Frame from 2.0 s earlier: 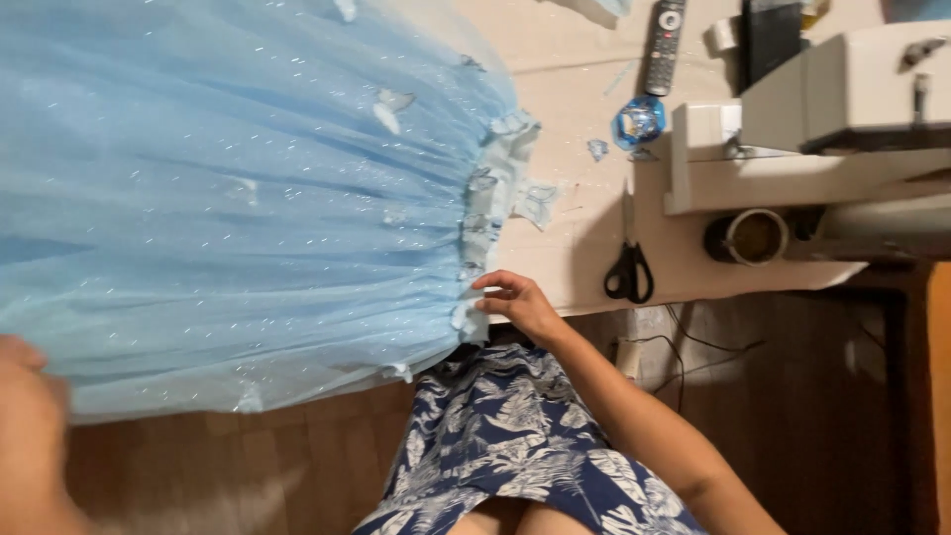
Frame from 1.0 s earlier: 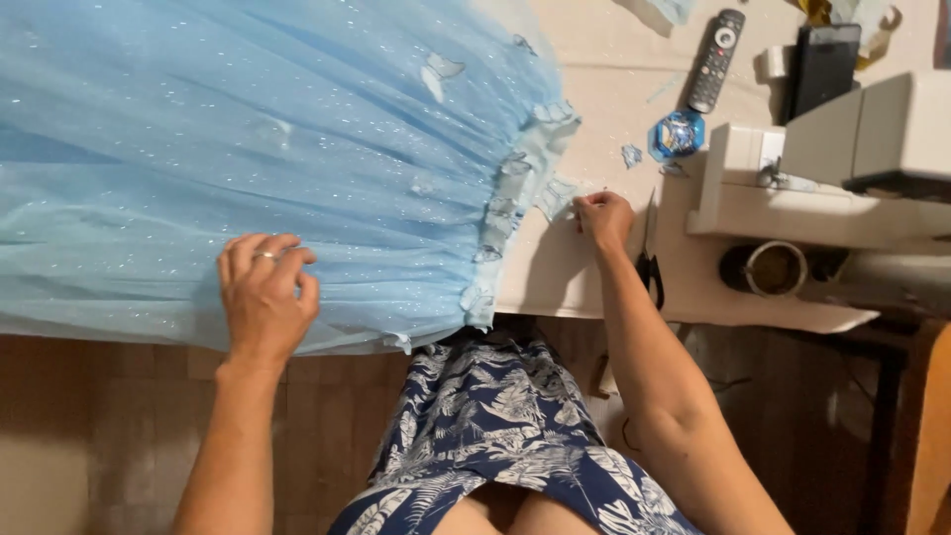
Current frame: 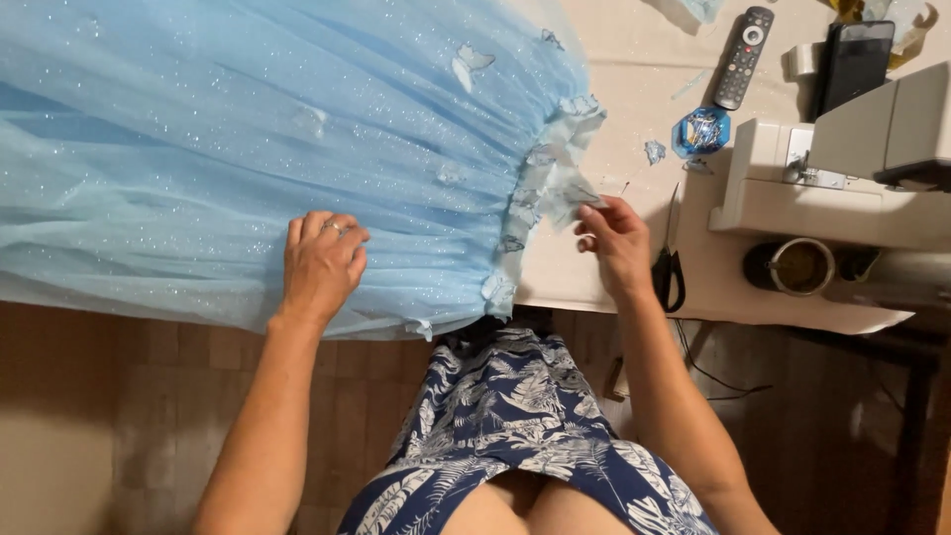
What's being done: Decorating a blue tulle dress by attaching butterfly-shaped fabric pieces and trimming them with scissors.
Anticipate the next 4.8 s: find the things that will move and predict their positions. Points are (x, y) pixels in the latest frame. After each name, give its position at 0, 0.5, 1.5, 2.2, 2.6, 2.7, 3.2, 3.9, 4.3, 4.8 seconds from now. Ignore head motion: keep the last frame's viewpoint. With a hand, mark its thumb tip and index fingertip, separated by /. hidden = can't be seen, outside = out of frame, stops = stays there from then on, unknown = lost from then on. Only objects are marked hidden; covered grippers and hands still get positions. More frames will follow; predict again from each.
small butterfly-print fabric piece: (566, 193) (396, 265) (384, 258) (379, 238) (383, 238) (384, 237) (342, 228) (292, 208) (331, 226) (260, 189)
blue tulle dress: (282, 166) (282, 166) (282, 166) (282, 166) (282, 166) (282, 166) (282, 166) (282, 166) (277, 154) (270, 135)
left hand: (360, 249)/(364, 240) (358, 217)/(367, 221) (374, 264)/(353, 268) (367, 245)/(359, 248) (368, 246)/(360, 249) (367, 247)/(358, 249) (328, 240)/(320, 238) (299, 218)/(300, 206) (318, 255)/(323, 211) (219, 184)/(233, 172)
right hand: (581, 211)/(585, 200) (420, 259)/(423, 253) (598, 293)/(610, 286) (656, 292)/(673, 281) (647, 289)/(674, 276) (647, 288)/(676, 275) (646, 290)/(672, 283) (628, 280)/(639, 267) (493, 289)/(492, 280) (462, 250)/(465, 238)

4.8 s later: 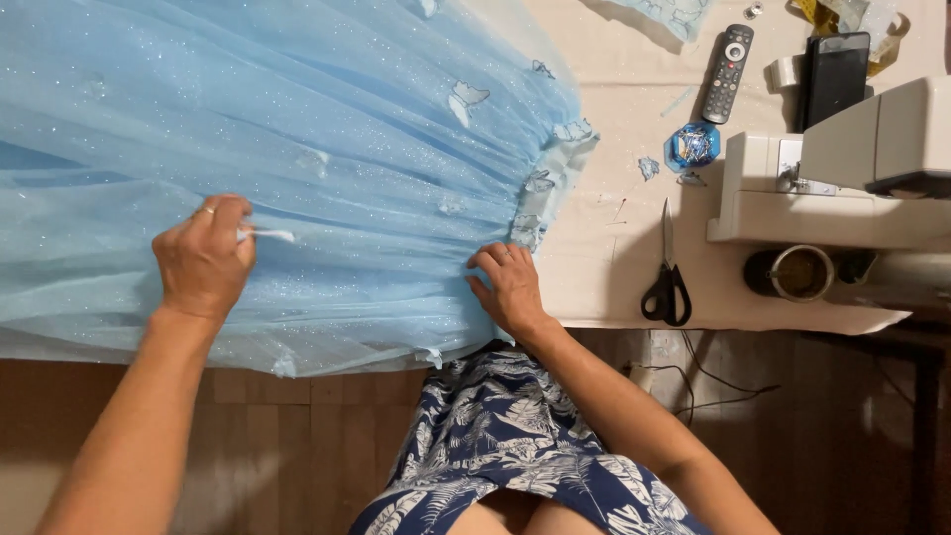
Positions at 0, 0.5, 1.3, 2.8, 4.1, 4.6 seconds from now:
small butterfly-print fabric piece: (267, 233) (274, 248) (287, 275) (387, 264) (371, 244) (364, 270)
blue tulle dress: (279, 186) (271, 184) (311, 201) stops
left hand: (227, 231)/(241, 219) (180, 240)/(190, 227) (277, 257)/(282, 254) (368, 271)/(362, 270) (353, 247)/(346, 245) (345, 278)/(341, 274)
right hand: (468, 278)/(471, 266) (467, 269)/(467, 258) (598, 295)/(598, 286) (483, 347)/(484, 342) (515, 357)/(516, 349) (510, 360)/(514, 351)

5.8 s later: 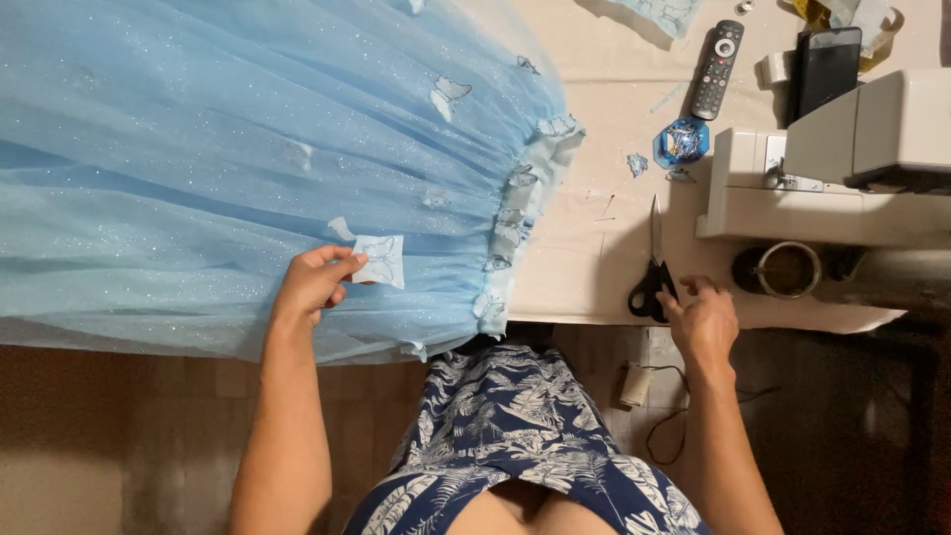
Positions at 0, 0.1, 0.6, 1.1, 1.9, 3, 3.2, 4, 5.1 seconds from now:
small butterfly-print fabric piece: (379, 260) (377, 262) (382, 265) (381, 268) (375, 266) (327, 294) (311, 301) (379, 250) (339, 263)
sewing pin: (606, 220) (606, 220) (606, 220) (606, 220) hidden (549, 256) (500, 267) (510, 286) hidden
left hand: (359, 264)/(351, 256) (359, 264)/(349, 257) (365, 272)/(359, 260) (365, 271)/(356, 261) (358, 266)/(345, 261) (325, 290)/(306, 293) (313, 290)/(302, 280) (359, 265)/(356, 268) (311, 268)/(312, 276)
right hand: (661, 295)/(683, 284) (659, 297)/(681, 286) (647, 304)/(668, 295) (637, 302)/(665, 291) (617, 233)/(614, 217) (560, 263)/(550, 249) (519, 274)/(507, 267) (524, 293)/(514, 286) (494, 289)/(495, 287)

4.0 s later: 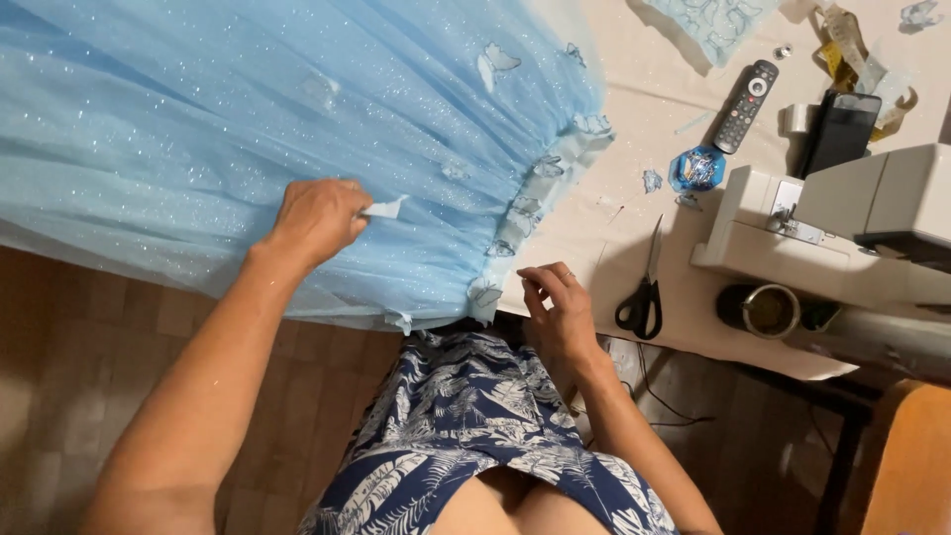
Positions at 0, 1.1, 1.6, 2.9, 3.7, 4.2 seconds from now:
small butterfly-print fabric piece: (383, 208) (339, 213) (322, 208) (266, 170) (357, 216) (367, 218)
blue tulle dress: (290, 160) (304, 120) (335, 79) (279, 127) stops
left hand: (359, 219)/(356, 221) (308, 211)/(306, 220) (296, 213)/(310, 201) (280, 192)/(278, 188) (350, 205)/(334, 202) (354, 216)/(341, 221)
right hand: (526, 282)/(519, 274) (493, 273)/(494, 271) (496, 257)/(497, 259) (497, 264)/(500, 259) stops

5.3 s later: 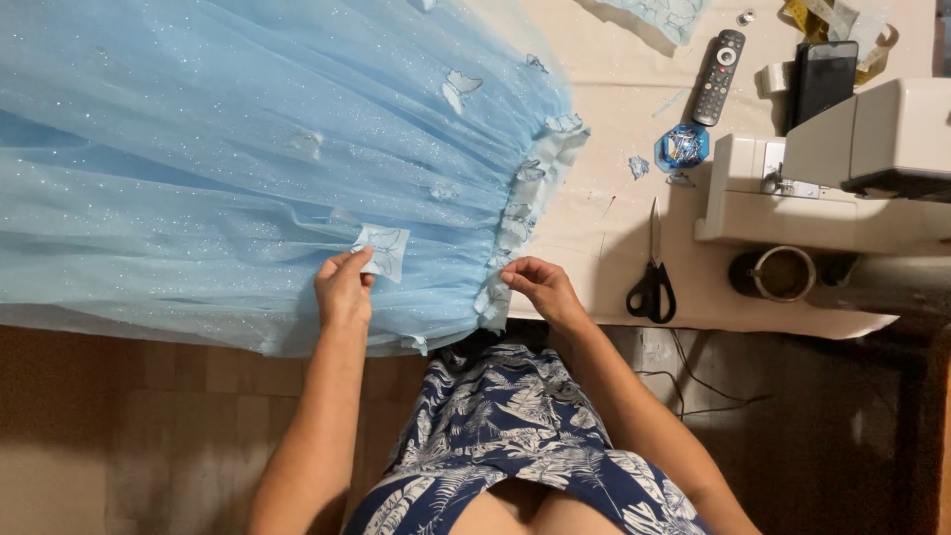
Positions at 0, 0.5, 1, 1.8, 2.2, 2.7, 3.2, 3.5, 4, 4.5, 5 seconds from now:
left hand: (371, 248)/(354, 257) (372, 246)/(354, 256) (376, 253)/(354, 260) (373, 252)/(346, 256) (374, 250)/(347, 254) (380, 248)/(350, 254) (380, 249)/(352, 248) (384, 250)/(355, 246) (397, 252)/(370, 249) stops
right hand: (496, 275)/(499, 268) (496, 276)/(499, 269) (496, 274)/(500, 268) (499, 272)/(502, 267) (503, 272)/(505, 269) (519, 273)/(521, 268) stops

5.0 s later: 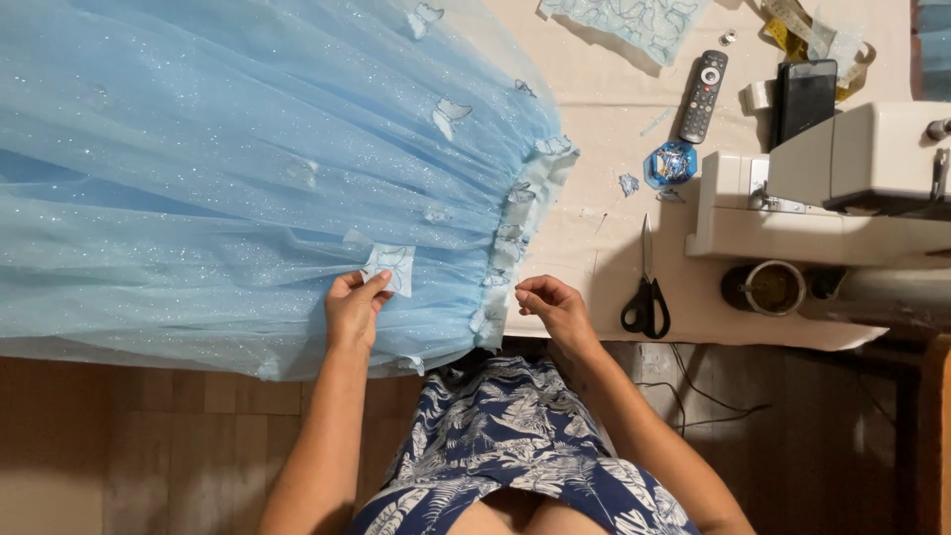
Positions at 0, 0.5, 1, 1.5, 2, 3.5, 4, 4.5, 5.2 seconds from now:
small butterfly-print fabric piece: (389, 269) (389, 272) (390, 271) (389, 271) (389, 271) (378, 273) (365, 286) (301, 306) (297, 310)
sewing pin: (513, 288) (510, 288) (511, 292) (506, 295) (493, 292) (387, 273) (390, 274) (384, 274) (376, 272)
left hand: (391, 270)/(368, 273) (382, 271)/(375, 272) (379, 273)/(373, 274) (377, 271)/(373, 271) (379, 270)/(374, 270) (368, 279)/(374, 278) (345, 275)/(354, 280) (299, 289)/(311, 298) (291, 298)/(310, 303)
right hand: (517, 291)/(519, 285) (515, 292)/(517, 285) (513, 296)/(516, 288) (509, 300)/(512, 292) (497, 299)/(497, 291) (401, 276)/(399, 275) (403, 279)/(402, 278) (401, 278)/(398, 276) (395, 278)/(390, 273)

